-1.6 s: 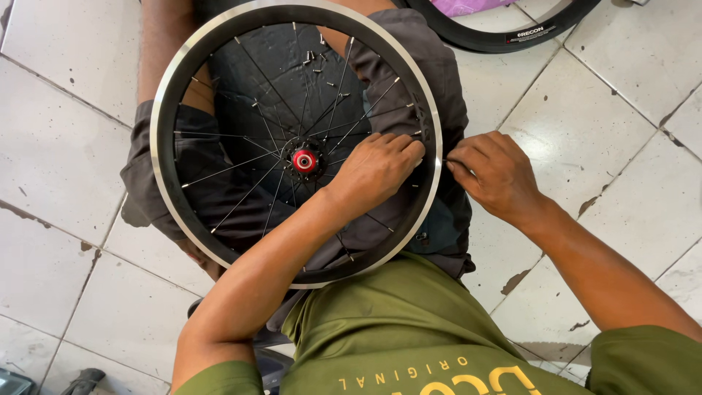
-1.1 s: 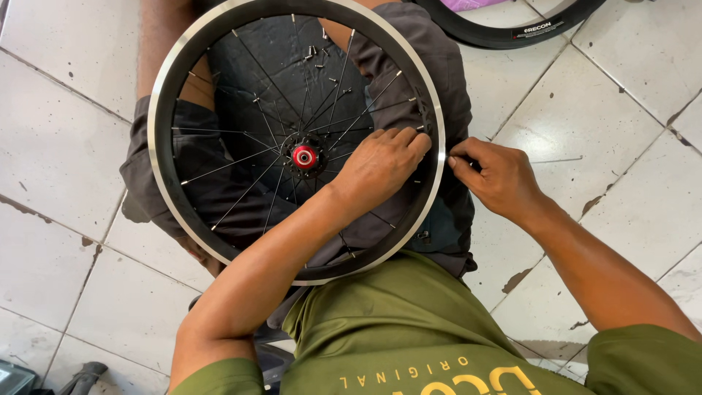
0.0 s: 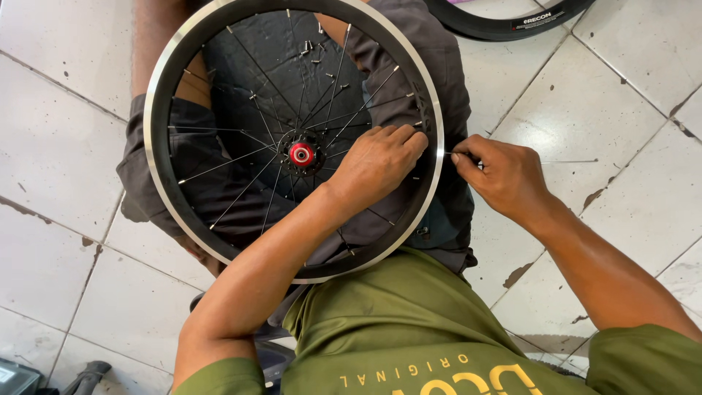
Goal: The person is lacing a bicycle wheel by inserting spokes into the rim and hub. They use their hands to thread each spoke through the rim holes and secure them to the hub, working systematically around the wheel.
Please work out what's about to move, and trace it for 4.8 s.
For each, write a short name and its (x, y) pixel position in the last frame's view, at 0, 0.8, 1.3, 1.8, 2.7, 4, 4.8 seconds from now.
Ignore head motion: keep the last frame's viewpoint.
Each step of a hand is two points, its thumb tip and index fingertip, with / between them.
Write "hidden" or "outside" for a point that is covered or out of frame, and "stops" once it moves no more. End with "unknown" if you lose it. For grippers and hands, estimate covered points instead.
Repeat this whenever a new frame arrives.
bicycle wheel with red hub: (298, 147) (306, 149) (317, 146) (311, 150) (302, 151) stops
thin metal spoke tool: (521, 159) (503, 158) (494, 158) (497, 161) (503, 169) (508, 160) (520, 166)

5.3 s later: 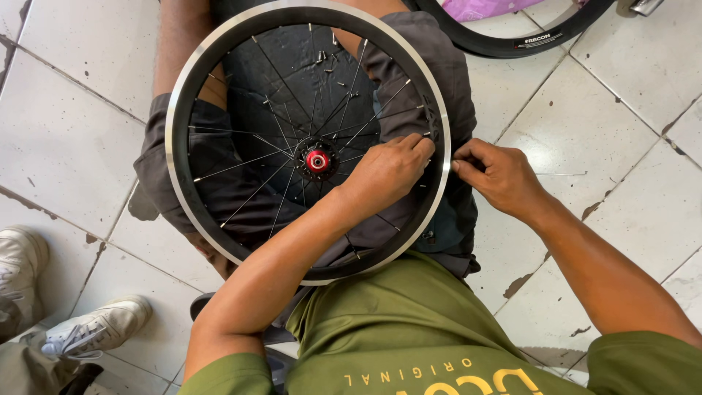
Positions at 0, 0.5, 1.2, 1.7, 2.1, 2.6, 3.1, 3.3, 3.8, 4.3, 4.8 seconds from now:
thin metal spoke tool: (520, 170) (518, 171) (511, 167) (516, 162) (508, 176) (510, 161) (515, 157) (519, 155) (512, 156) (514, 166) (529, 156)

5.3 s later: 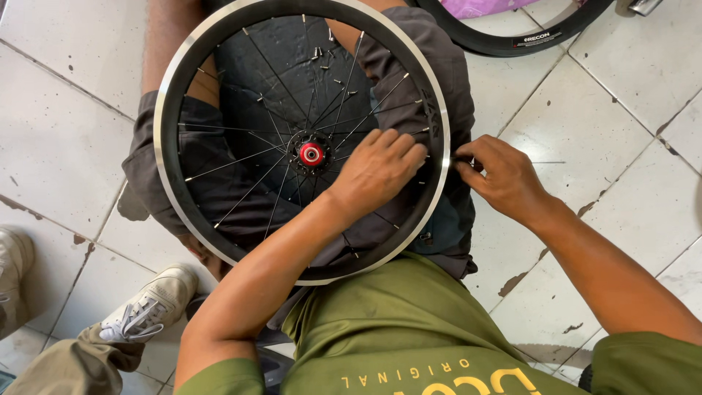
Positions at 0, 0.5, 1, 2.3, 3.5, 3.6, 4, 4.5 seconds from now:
thin metal spoke tool: (509, 161) (504, 159) (507, 157) (512, 177) (520, 171) stops

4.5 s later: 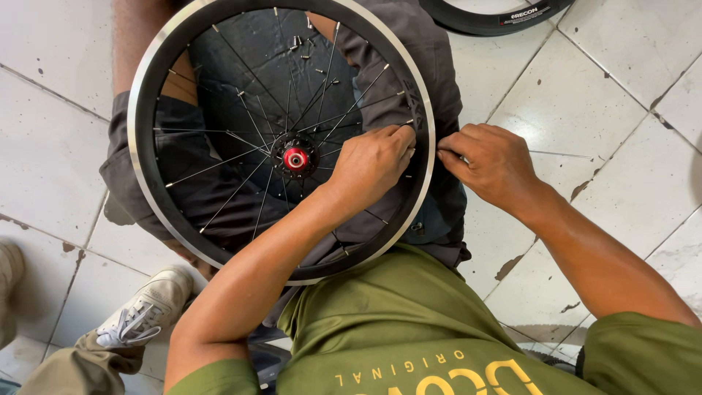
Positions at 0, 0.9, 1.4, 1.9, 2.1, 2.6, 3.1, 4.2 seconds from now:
right hand: (439, 149)/(442, 148) (439, 150)/(442, 145) (443, 151)/(440, 147) (442, 158)/(446, 147) (449, 151)/(447, 149) (444, 154)/(444, 141) (452, 153)/(453, 153) (454, 156)/(458, 153)

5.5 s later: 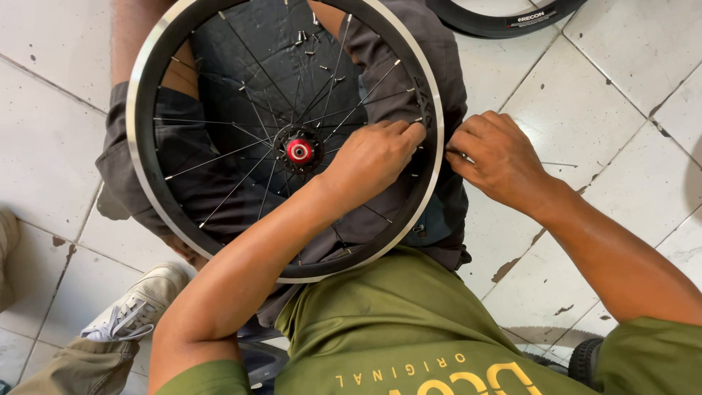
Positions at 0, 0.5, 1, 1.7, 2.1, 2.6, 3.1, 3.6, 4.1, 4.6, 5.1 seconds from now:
thin metal spoke tool: (511, 158) (515, 156) (509, 158) (512, 159) (511, 155) (515, 164) (509, 158) (516, 159) (506, 158) (503, 161) (500, 188)
left hand: (411, 145)/(408, 144) (411, 145)/(406, 150) (413, 146)/(407, 151) (410, 145)/(406, 151) (410, 146)/(407, 151) (411, 147)/(408, 151) (411, 148)/(408, 148) (411, 147)/(409, 150) (412, 148)/(409, 148) (410, 144)/(406, 149) (437, 185)/(424, 185)
right hand: (445, 152)/(458, 153) (457, 165)/(457, 164) (452, 156)/(459, 159) (446, 158)/(459, 154) (448, 154)/(461, 156) (446, 158)/(459, 155) (446, 153)/(456, 151) (444, 156)/(458, 152) (443, 155)/(459, 154) (460, 163)/(470, 159) (451, 187)/(450, 189)

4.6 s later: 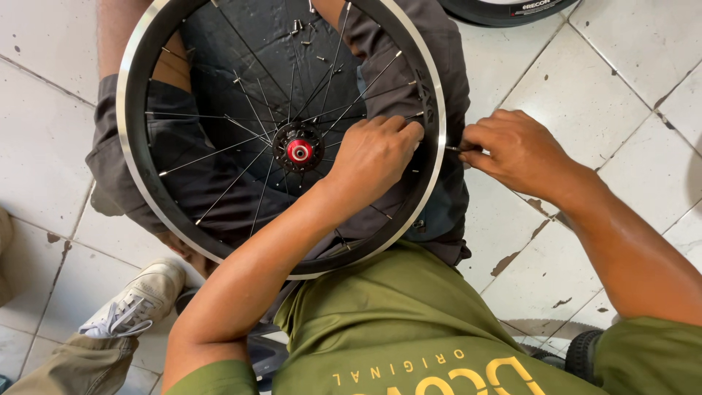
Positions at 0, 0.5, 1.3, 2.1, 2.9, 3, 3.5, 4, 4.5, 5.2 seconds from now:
bicycle wheel with red hub: (292, 140) (292, 136) (292, 138) (293, 135) (295, 138) (296, 138) (282, 139) (277, 141) (273, 139) (279, 143)
thin metal spoke tool: (507, 156) (503, 185) (496, 199) (472, 174) (451, 12) outside (444, 62) (452, 123) (456, 121) (462, 133)
left hand: (411, 139)/(407, 144) (439, 182)/(426, 182) (413, 196)/(402, 201) (410, 177)/(400, 184) (114, 188)/(69, 184) (134, 193)/(119, 188) (109, 103)/(96, 103) (107, 40)/(97, 35) (380, 177)/(380, 171) (411, 197)/(400, 198)
right hand: (462, 158)/(472, 154) (453, 183)/(452, 185) (434, 196)/(427, 195) (434, 160)/(426, 155) outside/(438, 17) outside/(411, 5) (422, 58)/(446, 82) (428, 115)/(437, 132) (427, 110)/(432, 125) (432, 124)/(437, 139)

